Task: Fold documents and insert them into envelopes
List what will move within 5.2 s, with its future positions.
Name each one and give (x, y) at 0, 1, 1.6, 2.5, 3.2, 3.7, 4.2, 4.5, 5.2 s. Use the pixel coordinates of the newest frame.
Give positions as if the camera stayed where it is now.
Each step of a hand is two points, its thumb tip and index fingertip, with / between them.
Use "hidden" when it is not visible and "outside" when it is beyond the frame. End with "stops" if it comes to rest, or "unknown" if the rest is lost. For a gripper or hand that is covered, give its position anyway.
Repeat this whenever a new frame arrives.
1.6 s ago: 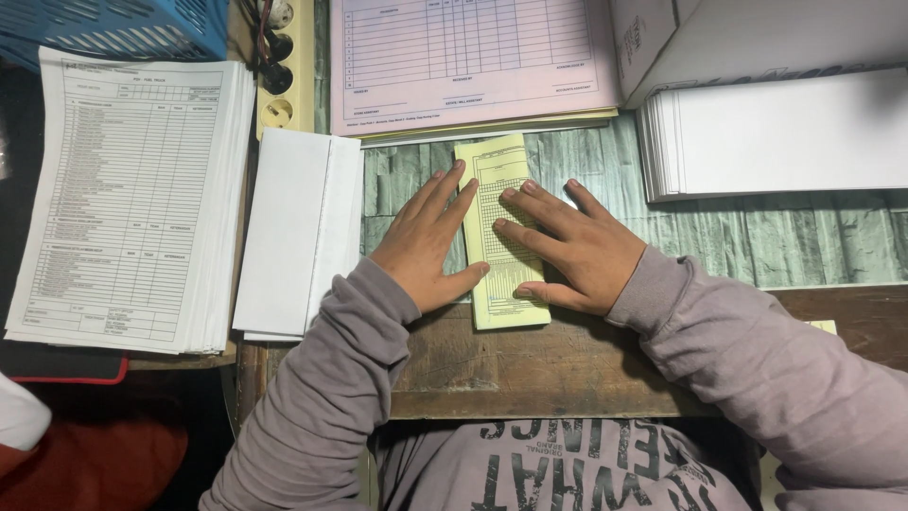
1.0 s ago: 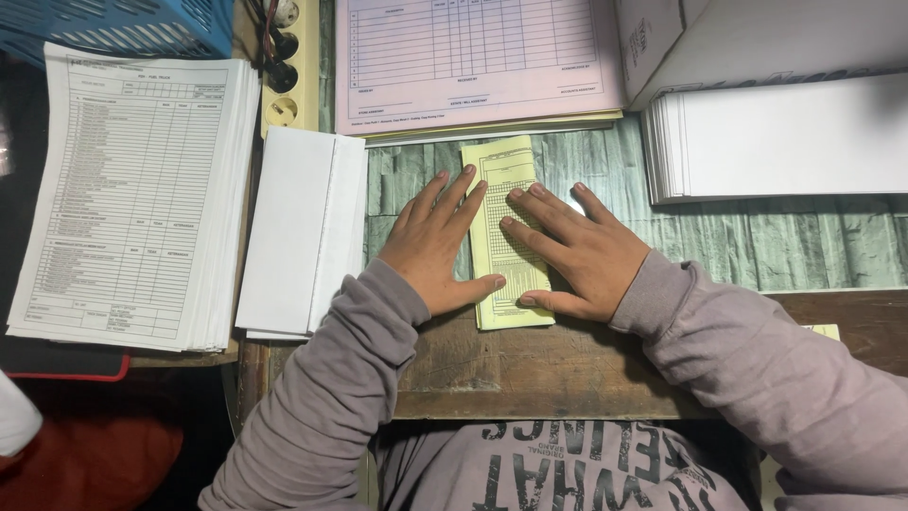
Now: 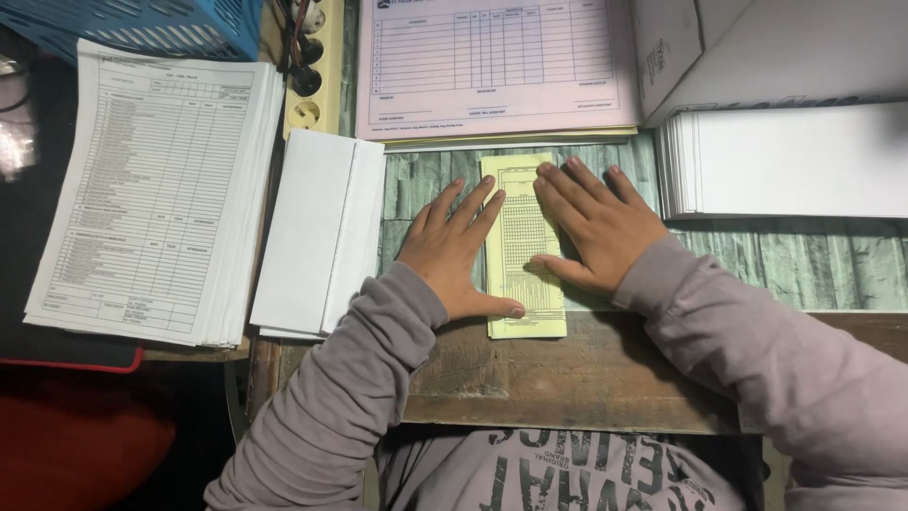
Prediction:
folded yellow form: (522, 246) (535, 249) (535, 249) (494, 250) stops
white envelope: (820, 159) (829, 156) (823, 165) (611, 158) (600, 238) (566, 242) (537, 214) (553, 212) (545, 219)
left hand: (522, 314)/(502, 193) (541, 323)/(568, 260) (550, 327)/(567, 266) (528, 233)/(515, 195) (504, 213)/(498, 175) (531, 236)/(524, 184) (539, 231)/(448, 134) (572, 295)/(480, 137) (531, 265)/(471, 135)
right hand: (533, 267)/(534, 180) (814, 215)/(810, 197) (814, 221)/(825, 211) (633, 224)/(646, 191) (647, 262)/(626, 163) (585, 237)/(578, 187) (565, 230)/(577, 201) (554, 256)/(567, 229) (557, 236)/(566, 202)

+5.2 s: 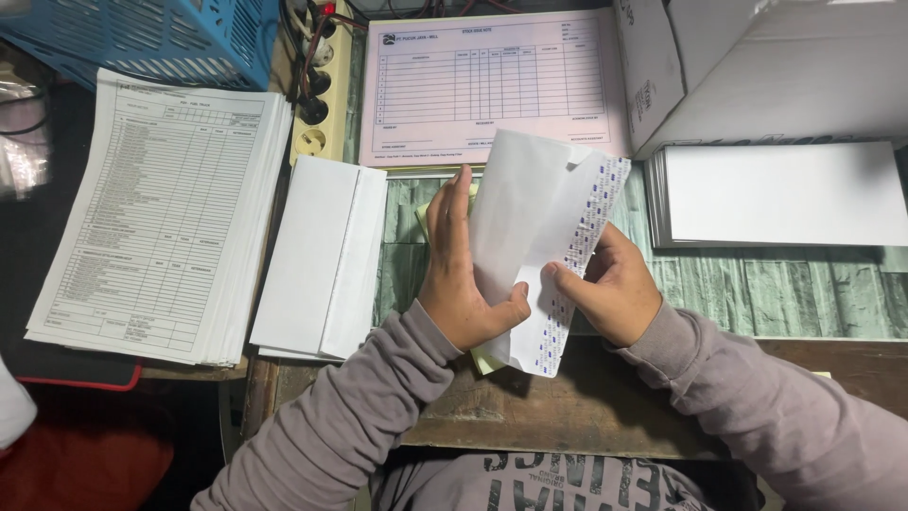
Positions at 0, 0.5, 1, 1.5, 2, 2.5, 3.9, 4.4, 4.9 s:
folded yellow form: (475, 284) (475, 284) (475, 284) (540, 280) (573, 277) (652, 114) (624, 249) (631, 229) (597, 224)
white envelope: (533, 251) (536, 240) (450, 234) (445, 226) (464, 227) (463, 223) (462, 217) (479, 230) (487, 243)
left hand: (521, 293)/(465, 171) (522, 303)/(485, 185) (458, 257)/(420, 161) (448, 241)/(390, 161) (479, 244)/(396, 157) (484, 239)/(396, 163) (492, 237)/(398, 166) (503, 251)/(417, 161) (497, 260)/(426, 171)
right hand: (546, 265)/(555, 233) (521, 261)/(538, 231) (570, 219)/(506, 220) (508, 306)/(531, 266) (555, 321)/(544, 198) (657, 153)/(657, 96) (662, 243)/(646, 234) (701, 196)/(655, 206) (656, 193)/(608, 192)

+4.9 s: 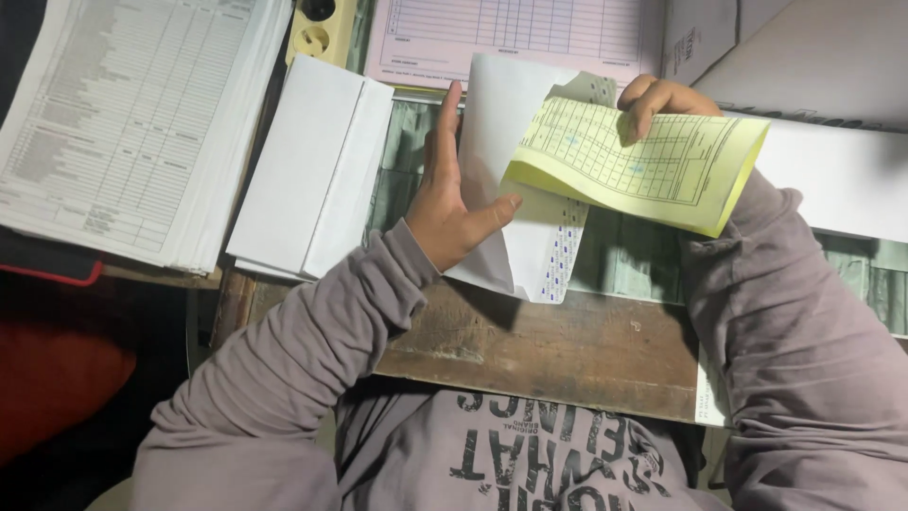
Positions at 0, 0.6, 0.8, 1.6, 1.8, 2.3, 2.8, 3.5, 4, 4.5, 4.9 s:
folded yellow form: (634, 163) (590, 146) (633, 131) (664, 116) (662, 130) (615, 143) (601, 168) (612, 188) (598, 185) (594, 185) (582, 186)
white envelope: (508, 176) (496, 154) (521, 158) (518, 169) (520, 171) (513, 169) (505, 169) (514, 175) (526, 176) (530, 180) (535, 181)
left hand: (516, 195)/(452, 86) (530, 186)/(424, 81) (550, 192)/(453, 72) (560, 203)/(456, 94) (558, 204)/(456, 94) (557, 199)/(444, 80) (552, 202)/(439, 77) (564, 218)/(433, 85) (570, 229)/(433, 85) (524, 178)/(504, 125) (536, 182)/(506, 125)
right hand: (697, 141)/(640, 139) (660, 170)/(638, 108) (711, 156)/(721, 51) (647, 141)/(693, 84) (660, 142)/(741, 62) (580, 201)/(598, 119) (580, 228)/(590, 119) (592, 196)/(605, 116) (583, 195)/(591, 128) (582, 183)/(625, 100) (588, 185)/(591, 142)

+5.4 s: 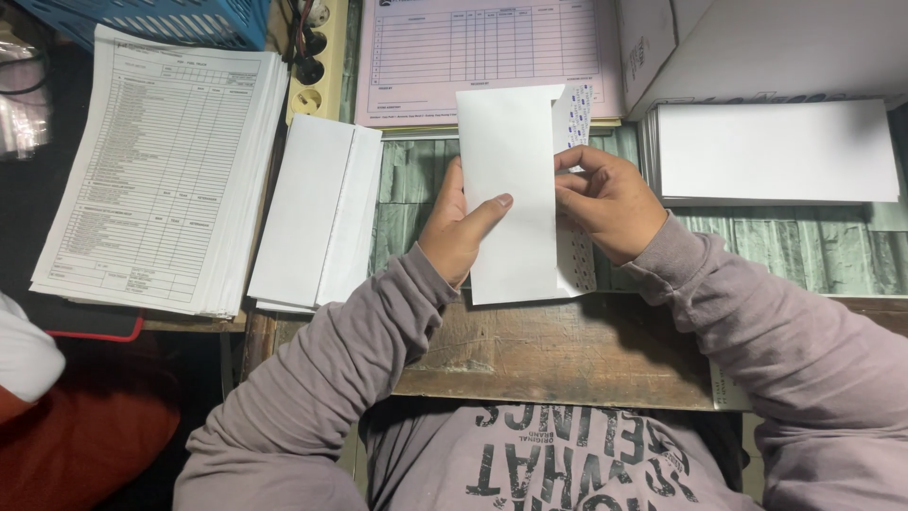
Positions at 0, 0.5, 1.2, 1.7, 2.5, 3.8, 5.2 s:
white envelope: (515, 194) (517, 221) (518, 232) (512, 236) (500, 246) (498, 265) (319, 209)
left hand: (513, 199)/(494, 153) (501, 222)/(462, 132) (559, 279)/(532, 183) (552, 278)/(530, 167) (530, 297)/(548, 184) (531, 287)/(533, 162) (363, 230)/(323, 184)
right hand: (548, 195)/(541, 174) (584, 155)/(584, 126) (578, 169)/(581, 98) (547, 199)/(539, 148) (560, 193)/(561, 149) (565, 191)/(564, 183) (567, 154)/(548, 144)

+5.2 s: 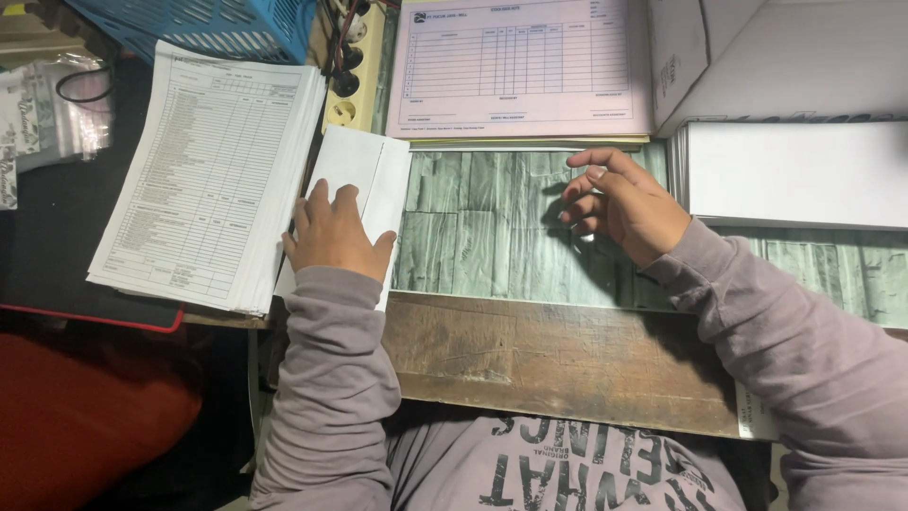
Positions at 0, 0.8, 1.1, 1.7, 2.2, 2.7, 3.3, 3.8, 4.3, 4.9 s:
pink form sheet: (516, 62) (518, 60) (518, 65) (511, 62) (512, 58) (514, 62) (508, 66) (482, 132) (512, 234) (552, 280)
left hand: (388, 238)/(352, 193) (562, 306)/(549, 297) (563, 304)/(549, 301) (558, 299)/(545, 296) (555, 299)/(546, 292) (548, 265)/(544, 250) (543, 240)/(511, 180) (486, 226)/(450, 180) (570, 331)/(588, 267) (610, 423)/(632, 310)
right hand: (590, 172)/(572, 161) (601, 137)/(587, 128) (612, 141)/(605, 141) (605, 133)/(601, 136) (607, 123)/(606, 128) (599, 133)/(598, 135) (588, 134)/(597, 136) (564, 310)/(553, 265) (680, 247)/(653, 178) (634, 358)/(691, 225)

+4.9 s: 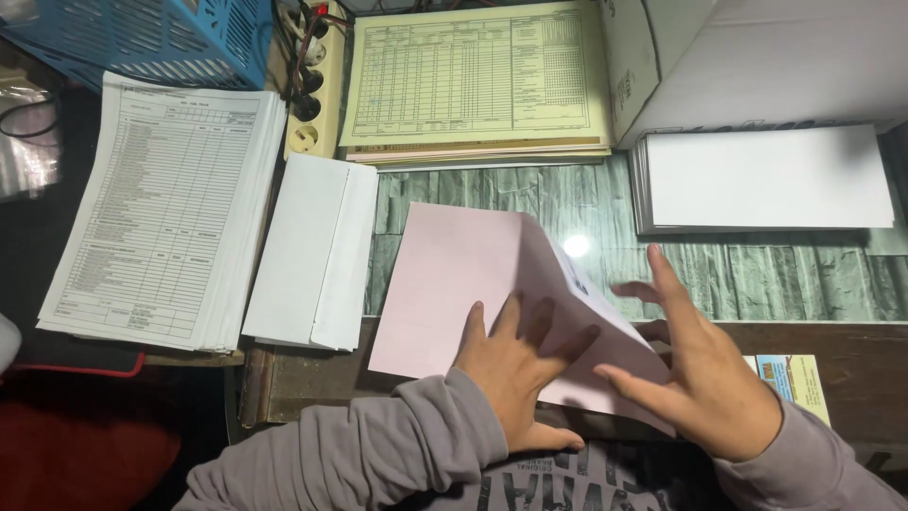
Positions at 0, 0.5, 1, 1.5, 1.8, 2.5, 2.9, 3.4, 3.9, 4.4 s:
left hand: (587, 443)/(603, 327) (540, 377)/(549, 329) (512, 416)/(518, 357) (528, 383)/(530, 314) (528, 386)/(568, 315) (525, 314)/(526, 246) (523, 323)/(515, 231) (522, 323)/(518, 232) (535, 334)/(524, 233) (538, 344)/(529, 235)
right hand: (605, 378)/(652, 243) (646, 317)/(682, 265) (641, 309)/(657, 267) (643, 309)/(667, 276) (610, 318)/(612, 283) (570, 323)/(554, 283) (563, 336)/(545, 263) (551, 341)/(537, 261) stops

